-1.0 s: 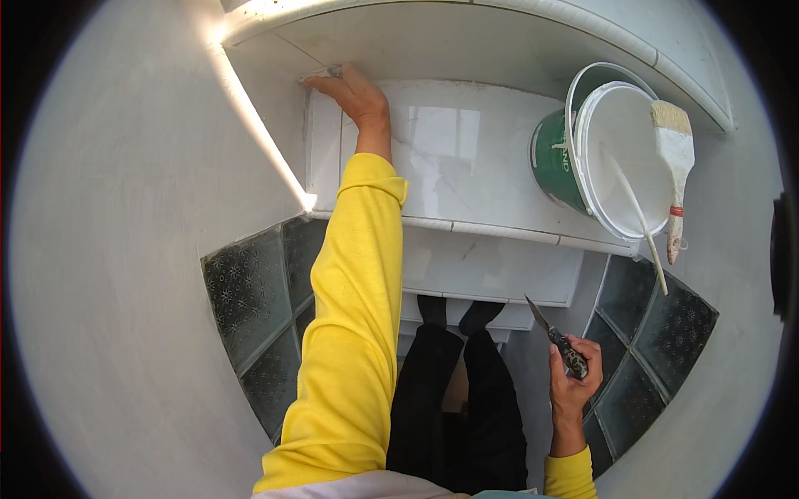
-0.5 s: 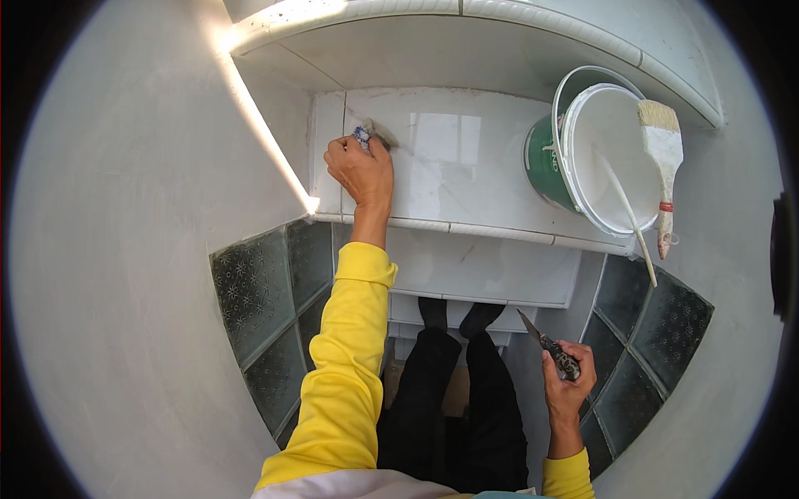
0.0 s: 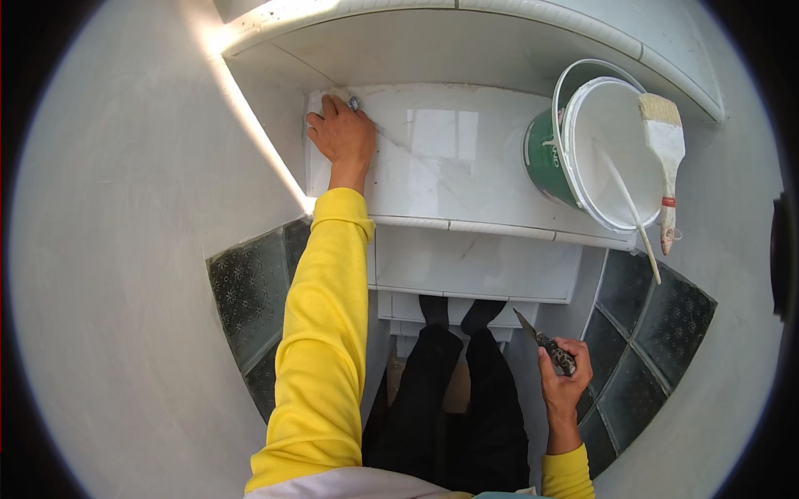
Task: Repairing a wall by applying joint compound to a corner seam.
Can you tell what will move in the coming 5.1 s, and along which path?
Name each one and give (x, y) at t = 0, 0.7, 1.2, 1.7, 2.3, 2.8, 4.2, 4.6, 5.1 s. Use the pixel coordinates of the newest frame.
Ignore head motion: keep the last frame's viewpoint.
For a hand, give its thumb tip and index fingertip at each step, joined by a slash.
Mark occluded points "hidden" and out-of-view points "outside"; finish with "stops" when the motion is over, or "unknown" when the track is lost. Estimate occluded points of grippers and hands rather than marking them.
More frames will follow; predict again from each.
crumpled off-white cloth rag: (353, 106) (341, 114) (397, 104) (463, 128) (371, 123) (375, 154) (375, 176) (426, 170) (381, 110)
putty knife with black handle: (547, 343) (544, 344) (545, 349) (545, 352) (535, 347) (526, 344) (456, 377) (455, 367) (455, 362)
left hand: (351, 113)/(332, 98) (355, 135)/(331, 119) (418, 130)/(397, 106) (469, 162)/(454, 127) (387, 142)/(357, 123) (393, 174)/(361, 151) (472, 366)/(465, 358) (472, 361)/(464, 352) (470, 356)/(464, 348)
right hand: (544, 349)/(561, 346) (541, 350)/(557, 347) (542, 355)/(559, 352) (542, 359)/(558, 355) (532, 356)/(549, 350) (524, 354)/(541, 346) (385, 149)/(395, 143) (406, 154)/(418, 151) (329, 124)/(326, 121)

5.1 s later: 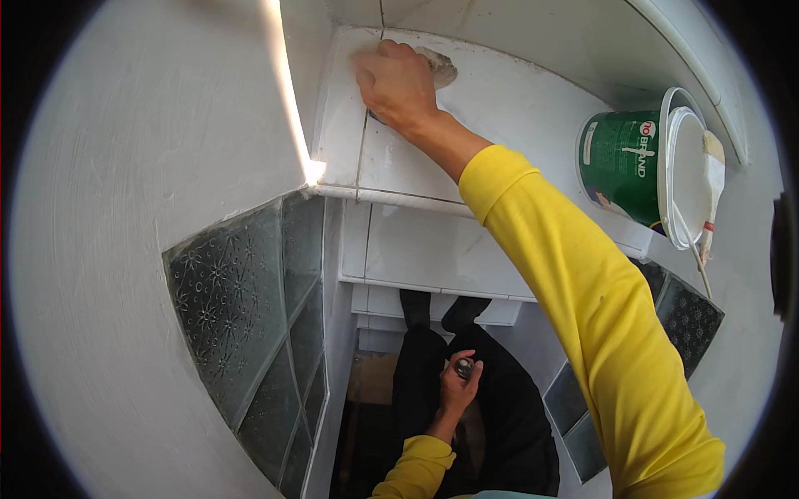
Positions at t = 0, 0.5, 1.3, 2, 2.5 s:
crumpled off-white cloth rag: (432, 69) (427, 43) (425, 43) (423, 48) (417, 55)
right hand: (360, 71)/(356, 68) (361, 55)/(344, 44) (365, 67)/(343, 56) (364, 77)/(343, 66) (363, 93)/(341, 80)

